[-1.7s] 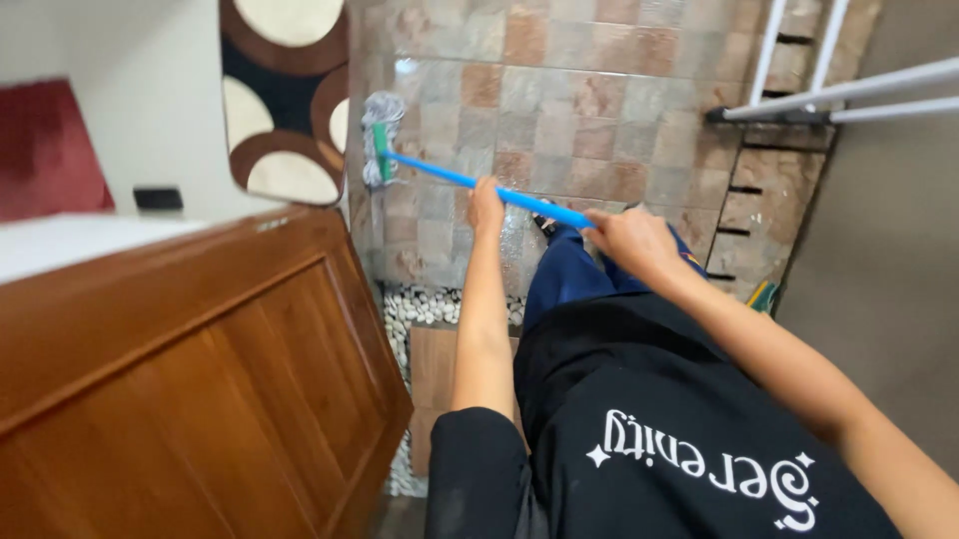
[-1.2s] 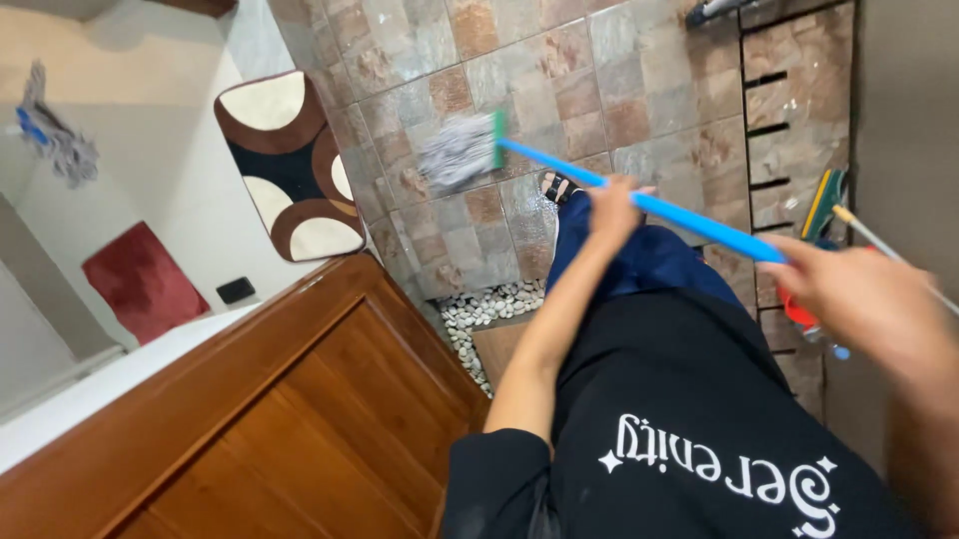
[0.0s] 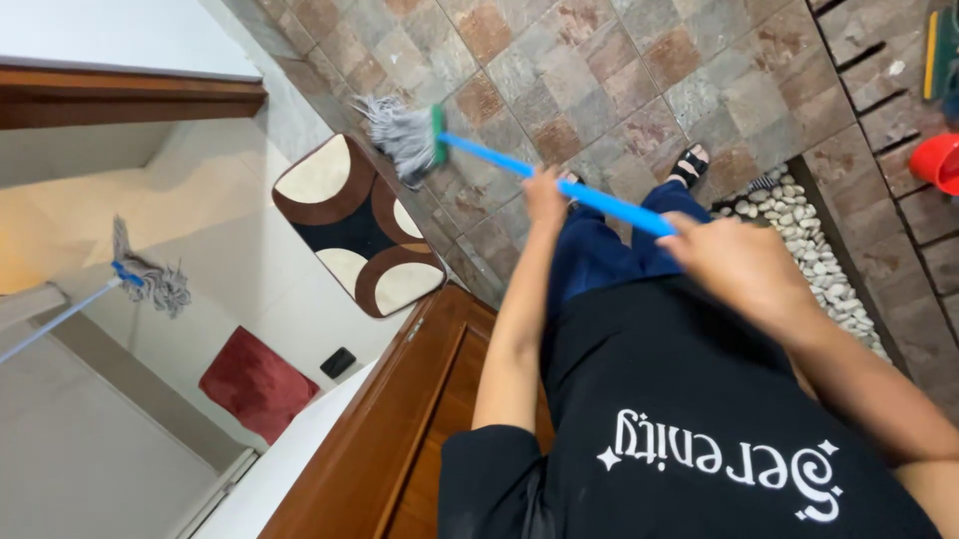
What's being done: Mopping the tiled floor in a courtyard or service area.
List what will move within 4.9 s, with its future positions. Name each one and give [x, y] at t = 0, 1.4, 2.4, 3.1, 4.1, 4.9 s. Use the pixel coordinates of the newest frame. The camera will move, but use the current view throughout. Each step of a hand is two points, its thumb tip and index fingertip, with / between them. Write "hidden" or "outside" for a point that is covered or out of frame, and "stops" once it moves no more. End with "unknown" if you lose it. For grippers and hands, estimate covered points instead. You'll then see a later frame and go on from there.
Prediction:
string mop with blue handle and green head: [506, 163] [614, 84] [505, 138] [647, 83] [666, 78] [473, 186]
left hand: [569, 189]/[569, 175] [682, 131]/[681, 124] [577, 156]/[568, 149] [705, 128]/[700, 113] [730, 133]/[729, 106] [538, 183]/[525, 180]
right hand: [667, 247]/[673, 230] [821, 246]/[826, 217] [700, 218]/[698, 186] [858, 217]/[868, 190] [885, 202]/[882, 196] [640, 211]/[638, 193]

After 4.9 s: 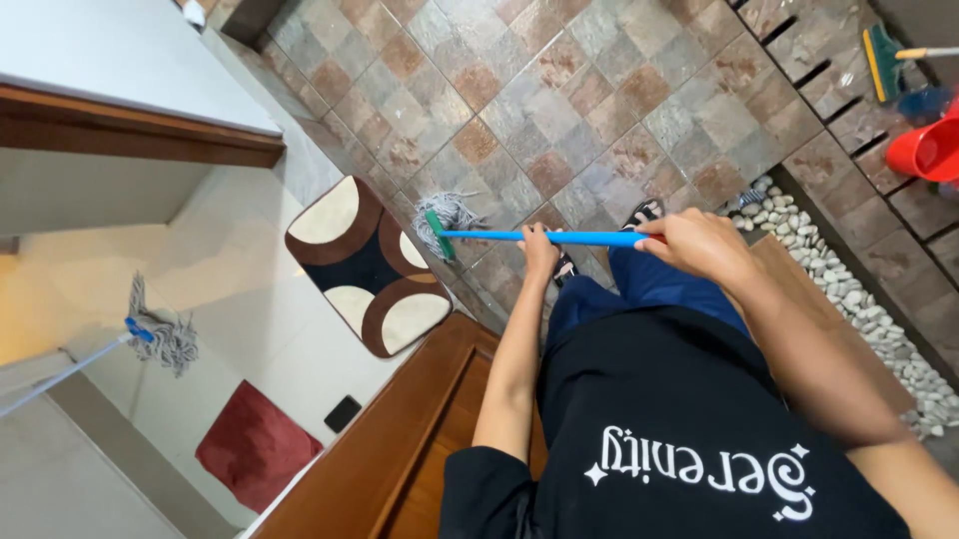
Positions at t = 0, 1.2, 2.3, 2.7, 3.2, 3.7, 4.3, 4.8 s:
string mop with blue handle and green head: [498, 235] [519, 178] [557, 185] [461, 115] [760, 234] [730, 119] [815, 174] [948, 187]
left hand: [563, 231]/[551, 229] [565, 218]/[556, 214] [596, 241]/[594, 242] [488, 160]/[490, 152] [739, 289]/[744, 281] [693, 171]/[697, 168] [763, 236]/[768, 234] [860, 245]/[866, 245]
right hand: [644, 249]/[643, 234] [634, 286]/[638, 279] [663, 360]/[666, 347] [558, 243]/[569, 239] [809, 429]/[805, 424] [773, 302]/[767, 298] [881, 390]/[869, 380] outside/[955, 404]

